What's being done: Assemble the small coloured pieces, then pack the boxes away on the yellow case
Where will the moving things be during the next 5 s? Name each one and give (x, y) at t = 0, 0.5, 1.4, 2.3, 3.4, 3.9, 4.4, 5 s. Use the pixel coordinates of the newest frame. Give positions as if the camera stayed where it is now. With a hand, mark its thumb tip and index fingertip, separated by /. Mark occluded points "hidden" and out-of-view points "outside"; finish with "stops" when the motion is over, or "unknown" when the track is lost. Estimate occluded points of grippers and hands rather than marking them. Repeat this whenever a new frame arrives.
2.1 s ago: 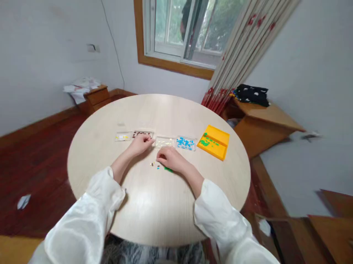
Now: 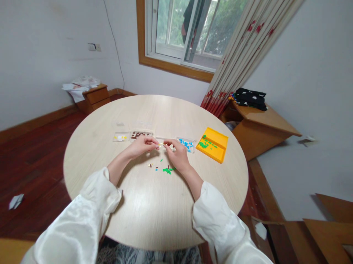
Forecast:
left hand: (158, 148)/(158, 147) (160, 146)/(158, 146) (160, 148)/(159, 149) (161, 148)/(160, 151) (127, 126)/(127, 127) unknown
right hand: (165, 145)/(162, 144) (164, 144)/(163, 140) (162, 147)/(160, 141) (161, 148)/(159, 144) (161, 149)/(159, 144) (160, 150)/(157, 143) (161, 148)/(157, 144) (152, 164)/(150, 165)

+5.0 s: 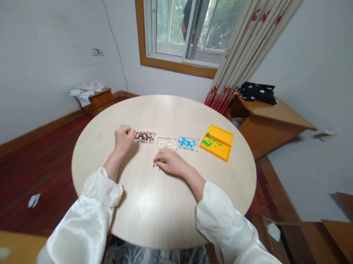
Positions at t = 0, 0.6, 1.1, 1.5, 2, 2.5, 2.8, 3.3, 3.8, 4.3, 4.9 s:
small cream piece: (152, 164) (152, 164) (152, 164) (152, 164) (152, 164) (152, 164) (152, 164) (152, 164) (152, 164) (153, 164) (165, 142)
left hand: (131, 131)/(127, 137) (151, 137)/(146, 143) (163, 148)/(162, 149) (161, 146)/(161, 147) (130, 125)/(130, 127) (125, 132)/(125, 131) (125, 131)/(126, 131) (126, 132)/(126, 132) (127, 128)/(126, 134) (127, 127)/(126, 134) (163, 143)/(161, 144)
right hand: (156, 163)/(154, 164) (158, 152)/(158, 154) (162, 146)/(159, 147) (165, 144)/(160, 144) (166, 145)/(161, 144) (166, 145)/(161, 145) (166, 145)/(160, 145) (164, 147)/(159, 147) (152, 168)/(151, 164) (153, 161)/(154, 163) (168, 139)/(168, 146)

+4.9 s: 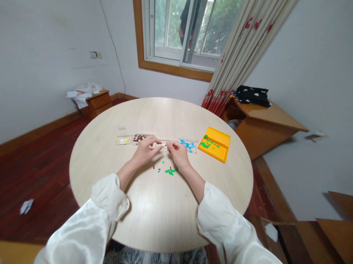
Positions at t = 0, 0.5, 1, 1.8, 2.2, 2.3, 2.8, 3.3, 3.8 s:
small green piece: (163, 162) (163, 162) (163, 162) (163, 162) (163, 162) (163, 162) (163, 162) (167, 150) (207, 132)
left hand: (162, 146)/(160, 147) (163, 145)/(164, 147) (162, 145)/(163, 147) (161, 145)/(162, 147) (159, 144)/(160, 146) (159, 144)/(160, 146) (156, 140)/(154, 147) (161, 144)/(157, 150) (163, 149)/(160, 153)
right hand: (167, 142)/(167, 148) (166, 143)/(166, 151) (165, 146)/(163, 146) (168, 145)/(166, 146) (169, 144)/(167, 145) (169, 144)/(167, 145) (164, 161)/(162, 162) (167, 151)/(165, 152) (207, 134)/(203, 133)

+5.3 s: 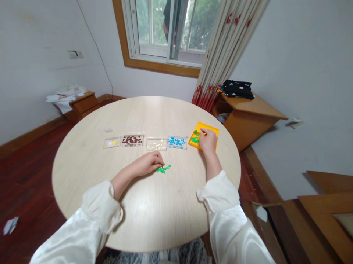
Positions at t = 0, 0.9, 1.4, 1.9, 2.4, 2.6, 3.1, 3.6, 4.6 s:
small brown piece: (163, 166) (147, 138) hidden hidden hidden hidden hidden hidden hidden
small green piece: (170, 166) (170, 166) (170, 166) (170, 166) (168, 163) (168, 158) (171, 144) (198, 132) hidden
left hand: (161, 165)/(165, 168) (144, 140)/(147, 139) (128, 136)/(129, 136) (129, 136)/(129, 139) (131, 135)/(130, 141) (132, 135)/(130, 142) stops
right hand: (201, 132)/(199, 130) (196, 131)/(193, 130) (168, 158)/(168, 160) (171, 170)/(168, 168) (169, 163)/(169, 166) (169, 158)/(169, 161) (171, 144)/(170, 145) (198, 131)/(197, 132) (208, 142)/(204, 140)

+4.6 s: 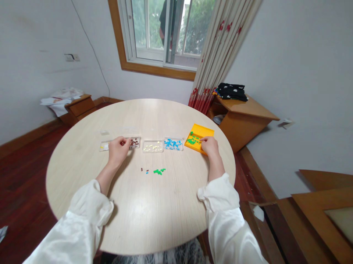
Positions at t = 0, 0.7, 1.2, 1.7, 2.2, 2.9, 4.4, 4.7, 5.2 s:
small dark brown piece: (147, 170) (147, 170) (147, 170) (147, 170) (147, 170) (147, 170) (149, 154) (148, 154) (119, 139)
left hand: (130, 139)/(128, 146) (129, 139)/(128, 146) (129, 139)/(128, 146) (129, 139)/(128, 146) (129, 139)/(128, 146) (131, 140)/(130, 147) (149, 154)/(149, 157) (150, 154)/(149, 156) (119, 139)/(120, 140)
right hand: (204, 143)/(200, 141) (202, 143)/(198, 141) (199, 142)/(194, 138) (198, 141)/(193, 137) (179, 145)/(174, 145) (158, 176)/(155, 171) (150, 154)/(150, 156) stops

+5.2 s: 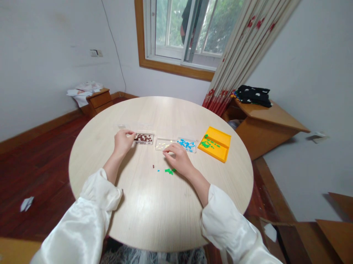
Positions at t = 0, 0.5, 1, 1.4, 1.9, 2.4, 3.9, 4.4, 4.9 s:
small reddish brown piece: (153, 166) (153, 166) (153, 166) (153, 166) (159, 163) (163, 152) hidden hidden hidden
small blue piece: (159, 171) (159, 171) (159, 171) (159, 171) (159, 171) (159, 171) (158, 171) (158, 170) (164, 153)
left hand: (134, 134)/(135, 135) (136, 138)/(137, 139) (137, 138)/(137, 137) (137, 136)/(137, 136) (140, 134)/(139, 137) (159, 146)/(158, 147) (133, 138)/(132, 140) stops
right hand: (165, 153)/(163, 155) (164, 155)/(162, 157) (160, 161)/(159, 162) (157, 167)/(151, 167) (160, 164)/(158, 165) (164, 153)/(161, 154) (159, 174)/(157, 173) (159, 169)/(159, 171) (164, 154)/(163, 154)

